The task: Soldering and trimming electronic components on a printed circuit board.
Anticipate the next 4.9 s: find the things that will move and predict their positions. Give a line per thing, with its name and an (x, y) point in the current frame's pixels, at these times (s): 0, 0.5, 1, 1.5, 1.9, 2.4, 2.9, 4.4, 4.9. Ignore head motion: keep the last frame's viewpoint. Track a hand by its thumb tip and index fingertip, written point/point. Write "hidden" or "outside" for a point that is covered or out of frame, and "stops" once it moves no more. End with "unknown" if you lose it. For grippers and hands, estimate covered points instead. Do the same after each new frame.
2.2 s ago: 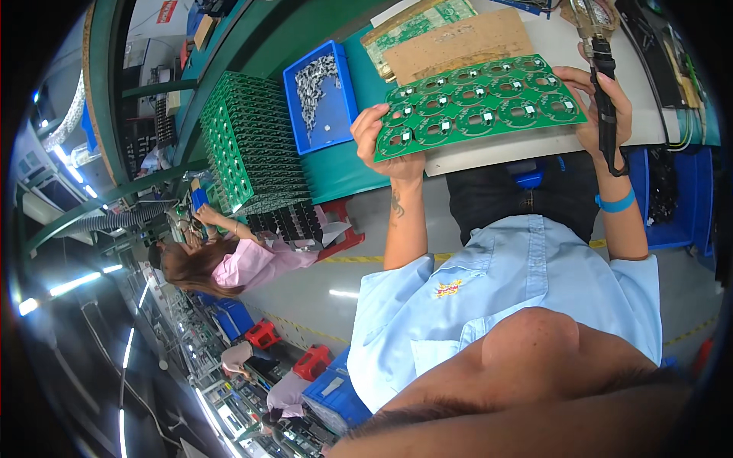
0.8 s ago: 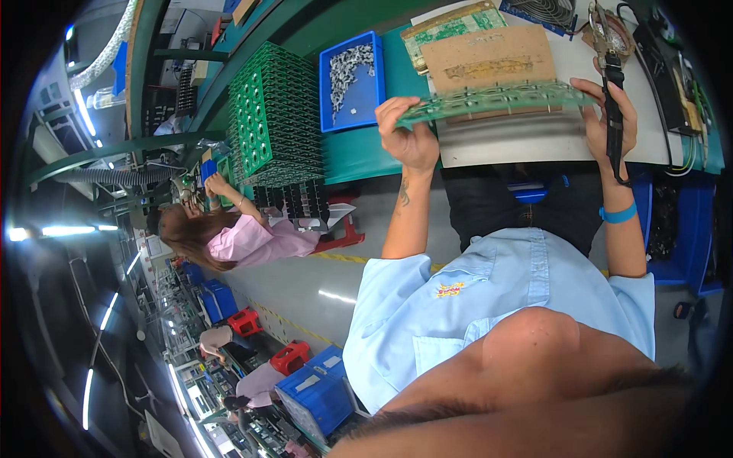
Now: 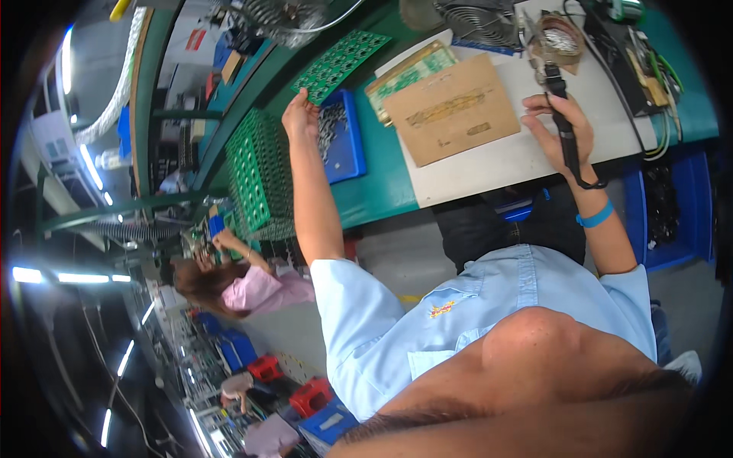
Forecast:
green circuit board panel: (340, 64) (355, 33) (363, 23) (365, 23) hidden hidden hidden hidden hidden
green circuit board panel: (246, 177) (246, 177) (246, 177) (246, 177) (246, 177) (246, 177) (248, 164) (407, 117) (440, 110)
black soldering iron: (559, 101) (558, 91) (559, 95) (565, 91) (578, 81) (579, 69) (577, 82) (579, 64) (579, 64)
left hand: (300, 89)/(303, 88) (337, 64)/(326, 63) (360, 45)/(334, 58) (357, 54)/(341, 64) (324, 166)/(296, 157) (259, 191)/(243, 200) (268, 176)/(248, 190) (426, 174)/(354, 116) (461, 173)/(387, 110)
right hand: (526, 122)/(546, 96) (525, 111)/(543, 85) (530, 112)/(547, 88) (544, 97)/(557, 74) (560, 76)/(584, 80) (558, 69)/(581, 73) (557, 82)/(583, 82) (490, 127)/(483, 87) (472, 150)/(494, 94)

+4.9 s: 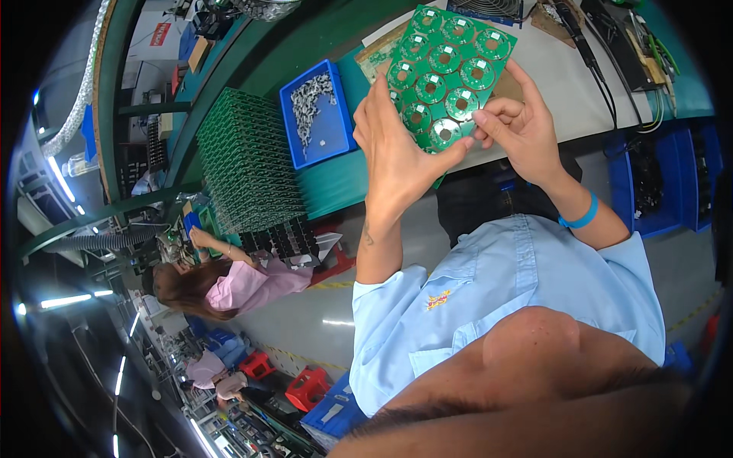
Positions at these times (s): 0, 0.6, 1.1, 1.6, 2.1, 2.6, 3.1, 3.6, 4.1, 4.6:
green circuit board panel: (444, 78) (443, 122) (435, 171) (420, 174) (395, 170) (385, 166) (393, 165) (388, 175) (372, 183) (377, 180)
brown cardboard sheet: (504, 82) (504, 82) (504, 82) (504, 82) (504, 82) (504, 82) (504, 82) (504, 82) (439, 78) (445, 66)
left hand: (464, 144)/(383, 79) (385, 143)/(356, 120) (365, 175)/(398, 127) (359, 183)/(384, 128) (349, 185)/(373, 121) (352, 189)/(368, 130) (359, 187)/(374, 130) (356, 193)/(374, 132) (349, 203)/(368, 132) (355, 206)/(375, 129)
right hand: (479, 120)/(496, 64) (494, 97)/(473, 60) (478, 133)/(456, 104) (459, 135)/(439, 112) (462, 147)/(434, 104) (456, 143)/(420, 100) (463, 148)/(430, 101) (461, 153)/(428, 103) (469, 108)/(438, 51) (490, 90)/(446, 39)

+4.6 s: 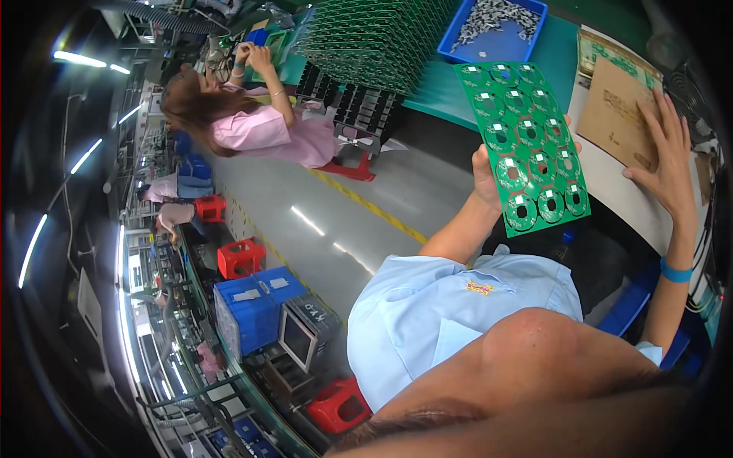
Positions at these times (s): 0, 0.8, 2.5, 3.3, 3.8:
green circuit board panel: (527, 143) (528, 135) (529, 112) hidden hidden
brown cardboard sheet: (619, 117) (622, 177) hidden hidden hidden
left hand: (485, 144)/(544, 101) (490, 142)/(544, 91) (494, 122)/(542, 68) unknown
right hand: (630, 167)/(640, 104) (621, 216)/(643, 173) unknown

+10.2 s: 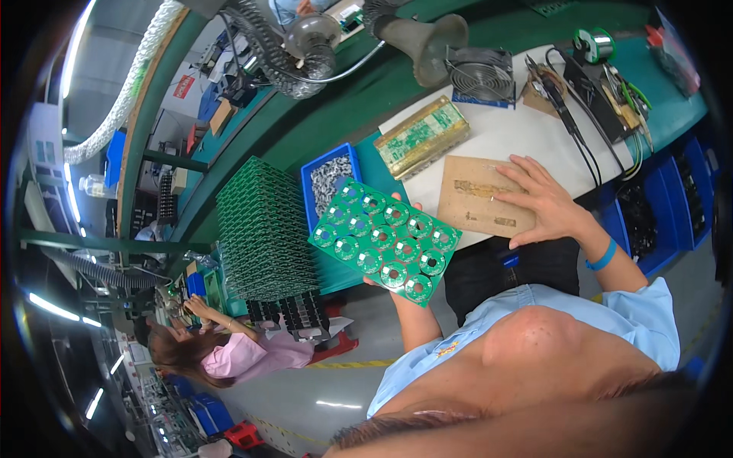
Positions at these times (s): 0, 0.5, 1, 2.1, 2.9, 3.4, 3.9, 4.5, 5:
green circuit board panel: (385, 240) (388, 239) (393, 233) (413, 223) (439, 232) (431, 238) (423, 198) (453, 159) (459, 156)
brown cardboard sheet: (488, 197) (486, 195) (515, 158) (410, 201) (414, 203) (423, 201) (432, 186) hidden hidden
left hand: (365, 284)/(370, 203) (367, 279)/(368, 200) (371, 270)/(380, 188) (434, 248)/(426, 180) (442, 246)/(438, 180) (449, 249)/(436, 182) (477, 236)/(434, 168) (489, 196)/(417, 144) (486, 192)/(425, 142)
right hand: (512, 248)/(500, 197) (510, 244)/(502, 196) (531, 216)/(530, 161) (447, 249)/(430, 201) (453, 252)/(434, 203) (456, 260)/(439, 207) (460, 275)/(442, 198) (482, 190)/(464, 153) (478, 175)/(463, 147)

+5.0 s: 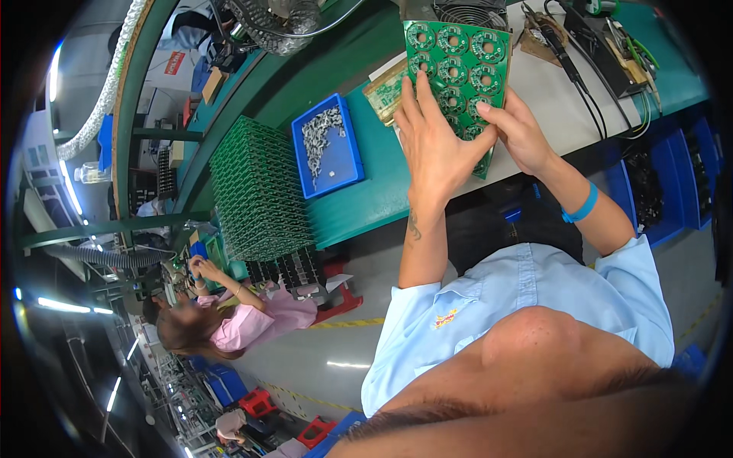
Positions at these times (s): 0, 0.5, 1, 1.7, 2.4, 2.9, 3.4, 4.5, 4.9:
green circuit board panel: (458, 92) (464, 100) (460, 117) (466, 113) (462, 94) (455, 104) (455, 109) (456, 115) (437, 98)
left hand: (490, 131)/(420, 78) (489, 148)/(427, 84) (475, 172)/(435, 92) (450, 158)/(462, 81) (426, 104)/(468, 68) (445, 108)/(478, 89) (446, 119)/(476, 98) (475, 139)/(473, 100) (462, 144)/(466, 104)
right hand: (480, 110)/(463, 83) (529, 82)/(473, 78) (528, 70)/(476, 79) (543, 113)/(505, 100) (529, 121)/(490, 86) (529, 123)/(494, 99) (515, 149)/(491, 137) (504, 167)/(481, 147) (493, 175)/(468, 156)

